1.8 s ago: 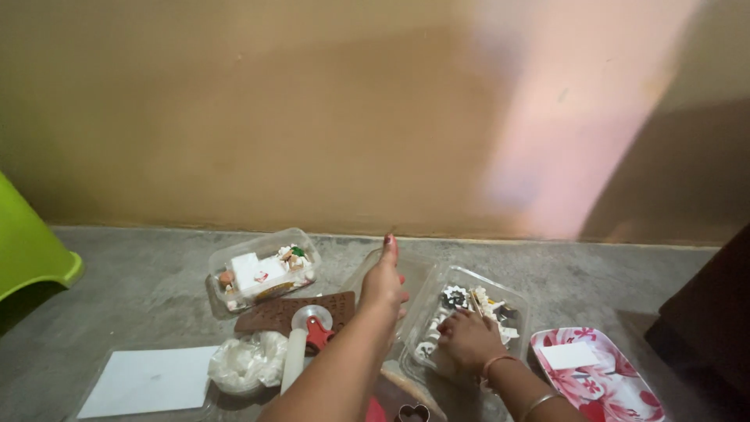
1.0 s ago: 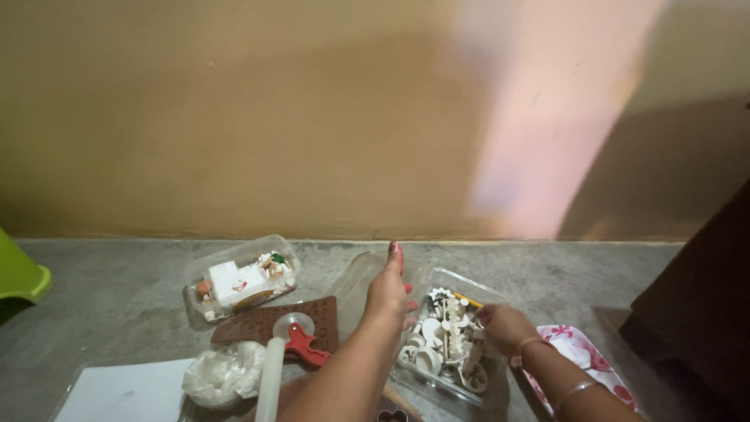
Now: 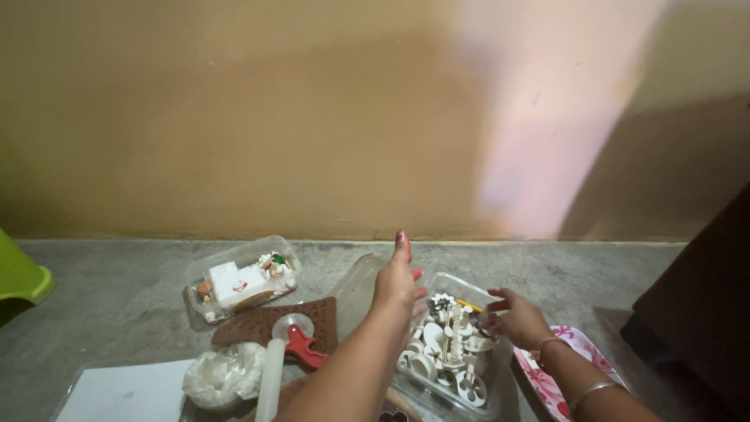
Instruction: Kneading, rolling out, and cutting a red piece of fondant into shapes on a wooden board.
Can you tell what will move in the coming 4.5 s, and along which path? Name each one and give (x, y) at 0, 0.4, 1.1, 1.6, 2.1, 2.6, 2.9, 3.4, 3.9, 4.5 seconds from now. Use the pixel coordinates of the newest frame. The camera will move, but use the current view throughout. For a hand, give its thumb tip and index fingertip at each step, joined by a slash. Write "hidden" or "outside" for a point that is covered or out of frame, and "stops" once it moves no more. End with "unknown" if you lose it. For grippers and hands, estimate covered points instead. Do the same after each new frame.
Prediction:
long white strip cutter: (455, 332) (455, 332) (455, 332) (462, 330) (475, 319) hidden hidden hidden hidden hidden
left hand: (402, 237)/(405, 255) (407, 212)/(415, 235) (403, 212)/(412, 233) (399, 223)/(407, 244) (399, 222)/(406, 244) (398, 220)/(404, 242) (391, 227)/(399, 248) (371, 238)/(379, 257) (368, 240)/(378, 259) (358, 242)/(365, 260)
right hand: (496, 321)/(487, 296) (501, 296)/(486, 299) (467, 314)/(457, 310) (466, 318)/(455, 298) (495, 312)/(490, 306) (466, 319)/(460, 310) (438, 333)/(441, 308) (438, 328)/(435, 307) (434, 332)/(430, 311) (438, 330)/(432, 316)

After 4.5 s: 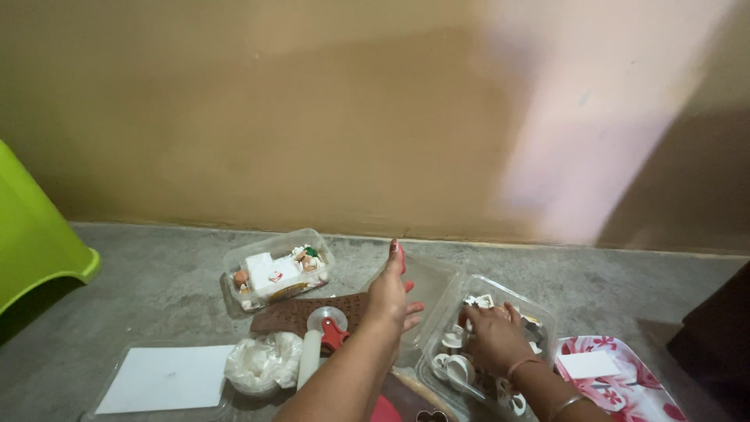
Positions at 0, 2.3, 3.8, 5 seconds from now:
small white plunger cutter: hidden (395, 415) outside (377, 410)
right hand: (472, 341)/(465, 326) outside/(390, 411) outside (374, 409)/(380, 396)

